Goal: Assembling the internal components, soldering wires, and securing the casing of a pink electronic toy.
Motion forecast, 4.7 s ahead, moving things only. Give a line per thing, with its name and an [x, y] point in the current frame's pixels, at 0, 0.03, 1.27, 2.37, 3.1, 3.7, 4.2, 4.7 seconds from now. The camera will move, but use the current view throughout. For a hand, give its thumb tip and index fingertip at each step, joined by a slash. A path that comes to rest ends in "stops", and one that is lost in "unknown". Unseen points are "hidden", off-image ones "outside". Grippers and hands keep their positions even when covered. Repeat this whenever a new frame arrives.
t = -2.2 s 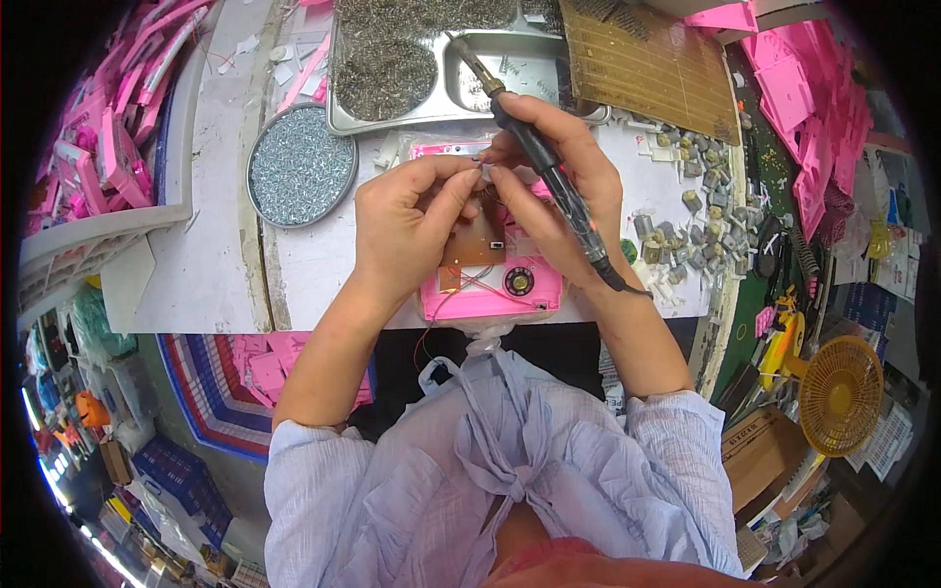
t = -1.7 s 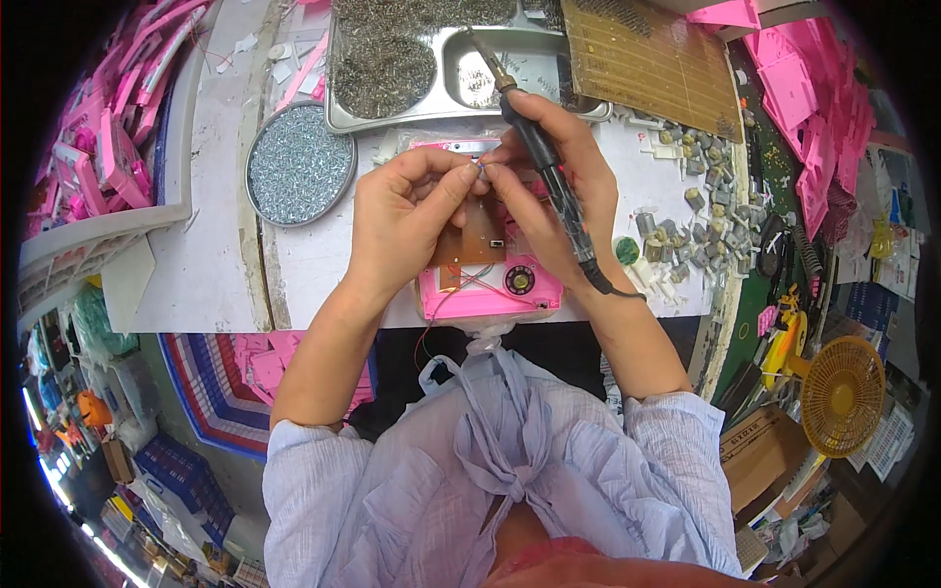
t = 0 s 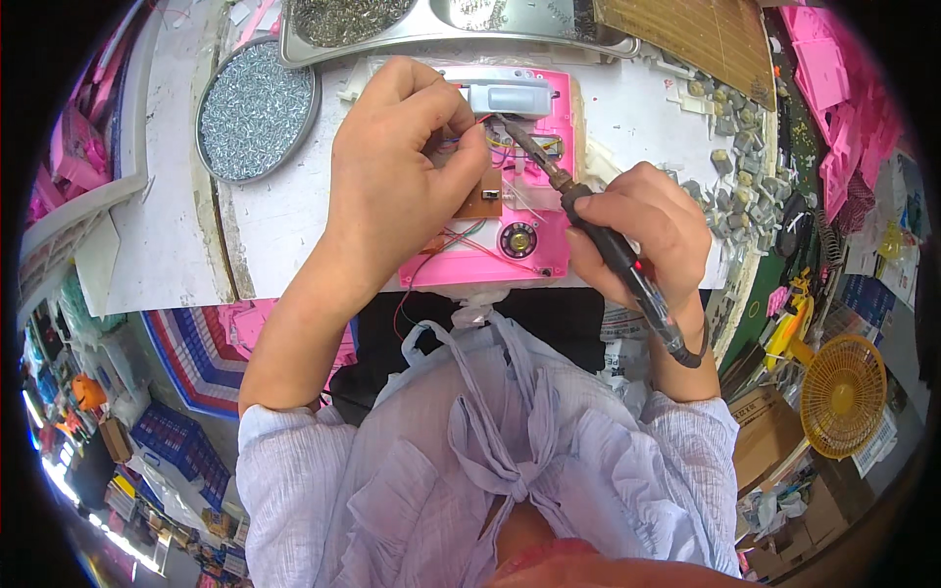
black soldering iron: [600, 232] [600, 232] [610, 214] [669, 228] [713, 227] [696, 238] [658, 304] [652, 300]
thin red wire: [479, 125] [479, 125] [469, 130] [469, 127] [458, 127] stops
left hand: [472, 135]/[460, 128] [472, 135]/[460, 128] [475, 131]/[462, 127] [470, 129]/[457, 129] [517, 200]/[535, 182] [504, 210]/[516, 196] [494, 223]/[510, 204] [494, 220]/[510, 206]
right hand: [570, 217]/[586, 197] [572, 217]/[588, 198] [577, 206]/[585, 182] [629, 227]/[657, 197] [643, 223]/[674, 184] [615, 235]/[645, 195] [612, 301]/[619, 274] [611, 297]/[621, 268]

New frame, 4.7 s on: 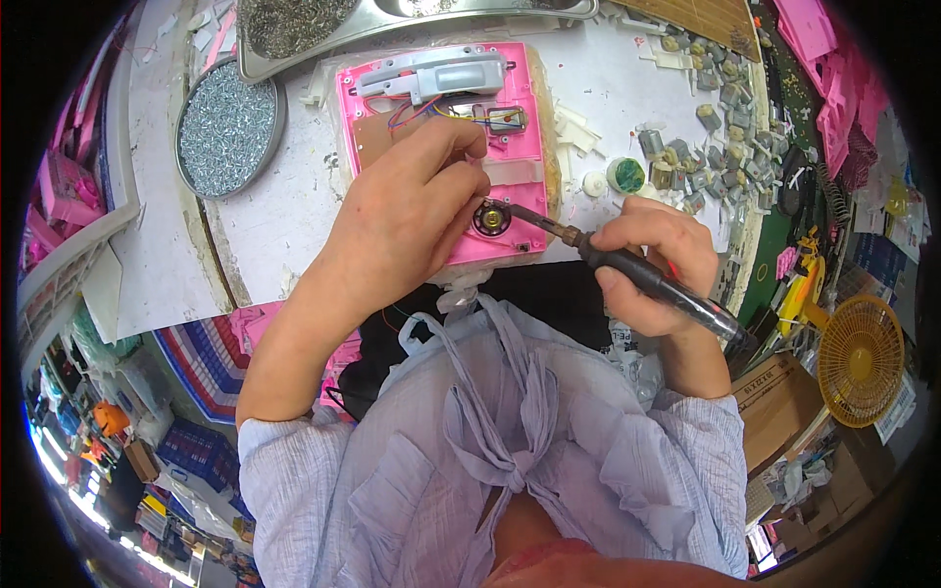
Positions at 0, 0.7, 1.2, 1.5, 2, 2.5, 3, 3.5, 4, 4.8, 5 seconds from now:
black soldering iron: [623, 265] [647, 272] [628, 267] [632, 266] [680, 279] [833, 303] [841, 284] [849, 256] stops
pink toy base with electronics: [450, 129] [450, 129] [450, 129] [450, 129] [450, 129] [450, 129] [450, 129] [450, 129] [479, 168] [467, 173] [455, 166]
left hand: [468, 202]/[479, 185] [468, 208]/[484, 190] [463, 212]/[486, 192] [460, 217]/[490, 193] [451, 216]/[479, 192] [429, 205]/[451, 189] [427, 204]/[452, 186] [440, 204]/[459, 178] [455, 146]/[495, 100] [455, 146]/[484, 117] [465, 129]/[480, 98]
right hand: [598, 268]/[602, 236] [616, 273]/[622, 243] [598, 269]/[599, 241] [604, 267]/[605, 235] [642, 271]/[652, 234] [819, 291]/[827, 277] [836, 228]/[832, 216] [520, 121]/[546, 110] [515, 118]/[538, 122] [503, 157]/[511, 146] [517, 164]/[525, 155]

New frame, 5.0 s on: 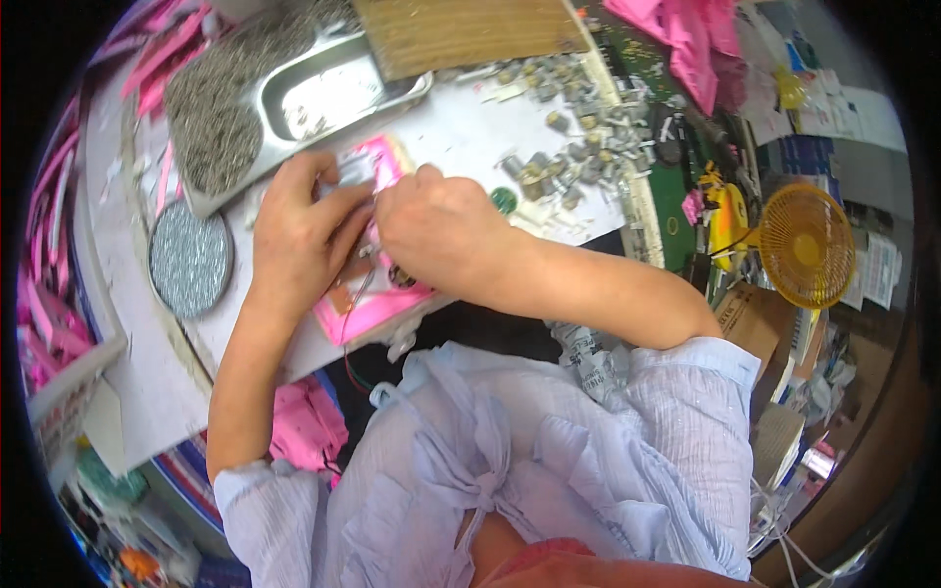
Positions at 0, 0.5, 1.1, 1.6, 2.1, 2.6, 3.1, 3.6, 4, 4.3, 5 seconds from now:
pink plastic back cover: hidden outside outside [278, 203] [360, 238] [343, 244] [339, 252] [342, 247] [343, 245] [329, 253] [329, 253]
left hand: [362, 216]/[364, 189] [363, 210]/[368, 191] [389, 186]/[382, 181] [230, 209]/[307, 162] [351, 280]/[283, 218] [337, 292]/[278, 241] [338, 302]/[278, 259] [338, 307]/[291, 264] [191, 271]/[178, 264] [189, 257]/[187, 258] [247, 282]/[247, 274]
right hand: [409, 228]/[414, 219] [604, 3]/outside outside [418, 166]/[407, 129] [442, 259]/[440, 191] [422, 256]/[388, 212] [416, 266]/[375, 224] [411, 249]/[374, 221] [405, 255]/[417, 235] [211, 238]/[208, 226] [362, 125]/[372, 114]

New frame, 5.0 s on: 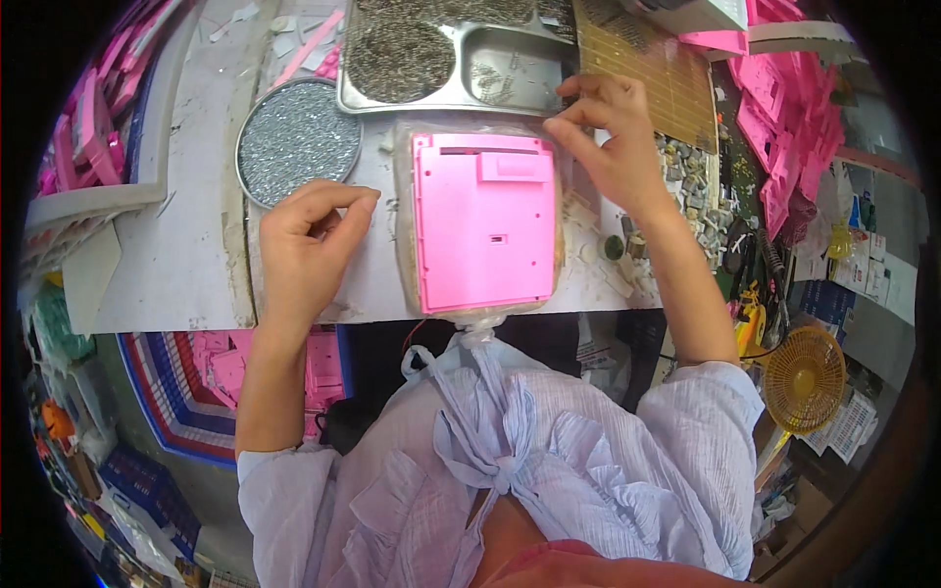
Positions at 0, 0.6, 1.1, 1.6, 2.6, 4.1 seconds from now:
left hand: [363, 200]/[366, 192] [437, 175]/[412, 181] [299, 154]/[291, 153] [308, 144]/[296, 146] [540, 272]/[530, 281] [479, 251]/[479, 243]
right hand: [550, 125]/[560, 121] [482, 88]/[481, 73] [303, 84]/[305, 72] [534, 207]/[550, 200] [546, 279]/[557, 264] unknown

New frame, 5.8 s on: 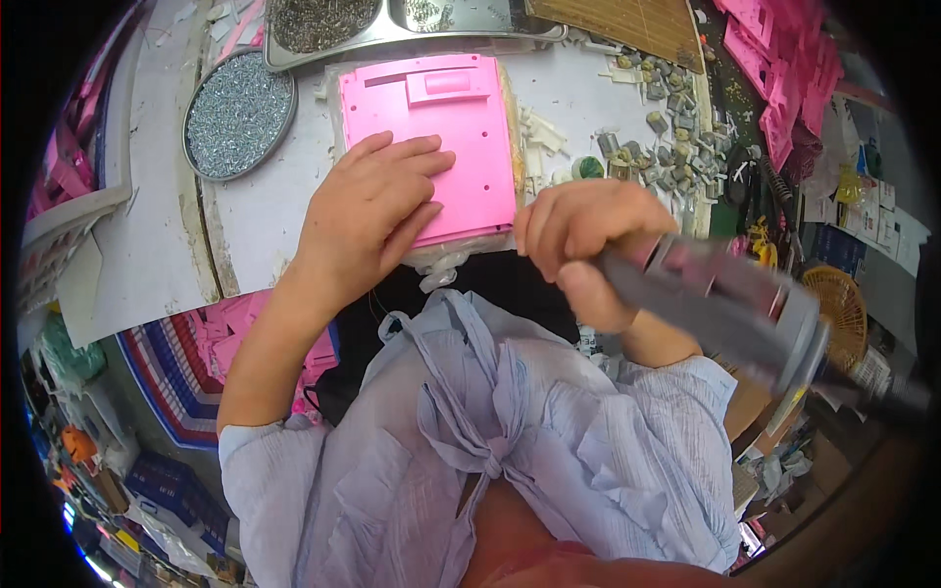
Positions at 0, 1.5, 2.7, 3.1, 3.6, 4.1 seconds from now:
gray electric screwdriver: [698, 301] outside outside outside outside [313, 53]
left hand: [432, 204]/[424, 194] [439, 213]/[427, 207] [250, 123]/[242, 115] [256, 107]/[249, 111] [279, 126]/[270, 127] [363, 195]/[345, 188]
right hand: [558, 279]/[578, 242] [509, 5]/[532, 7] outside [297, 25]/[323, 19] [282, 68]/[308, 50] [275, 186]/[285, 113]

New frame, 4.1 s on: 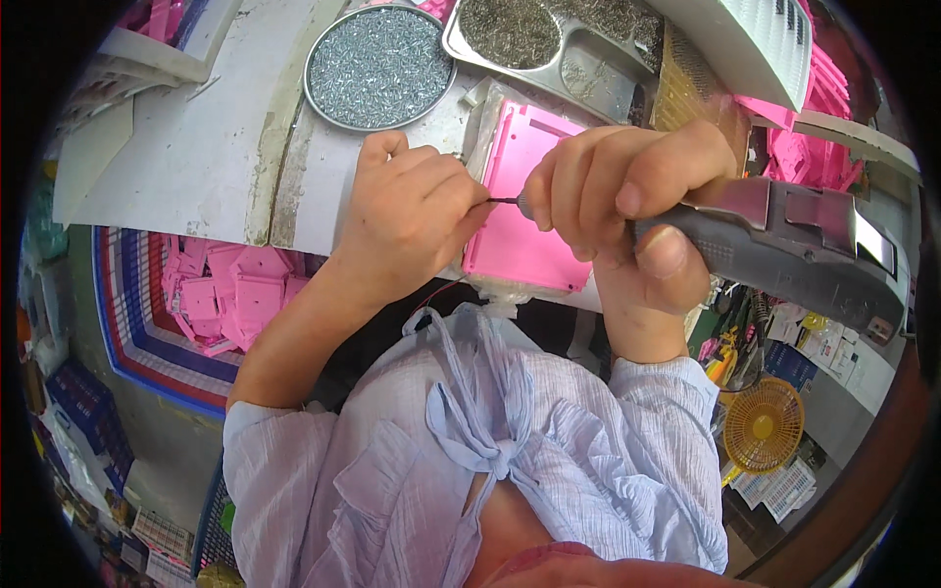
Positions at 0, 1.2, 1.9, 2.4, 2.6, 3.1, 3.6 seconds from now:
pink plastic back cover: [523, 198] [523, 198] [523, 198] [523, 198] [523, 198] [553, 203] [238, 332]
gray electric screwdriver: [743, 238] [704, 345] [753, 327] [760, 251] [769, 307] [811, 356] [827, 205]
left hand: [481, 214]/[475, 202] [480, 264]/[473, 248] [477, 254]/[525, 213] [536, 240]/[563, 214] [536, 237]/[563, 213] [562, 162]/[573, 124] [217, 343]/[209, 356]
right hand: [656, 258]/[637, 189] [632, 370]/[620, 301] [662, 312]/[651, 257] [703, 212]/[697, 197] [707, 260]/[700, 244] [789, 337]/[789, 294] [782, 179]/[774, 154]

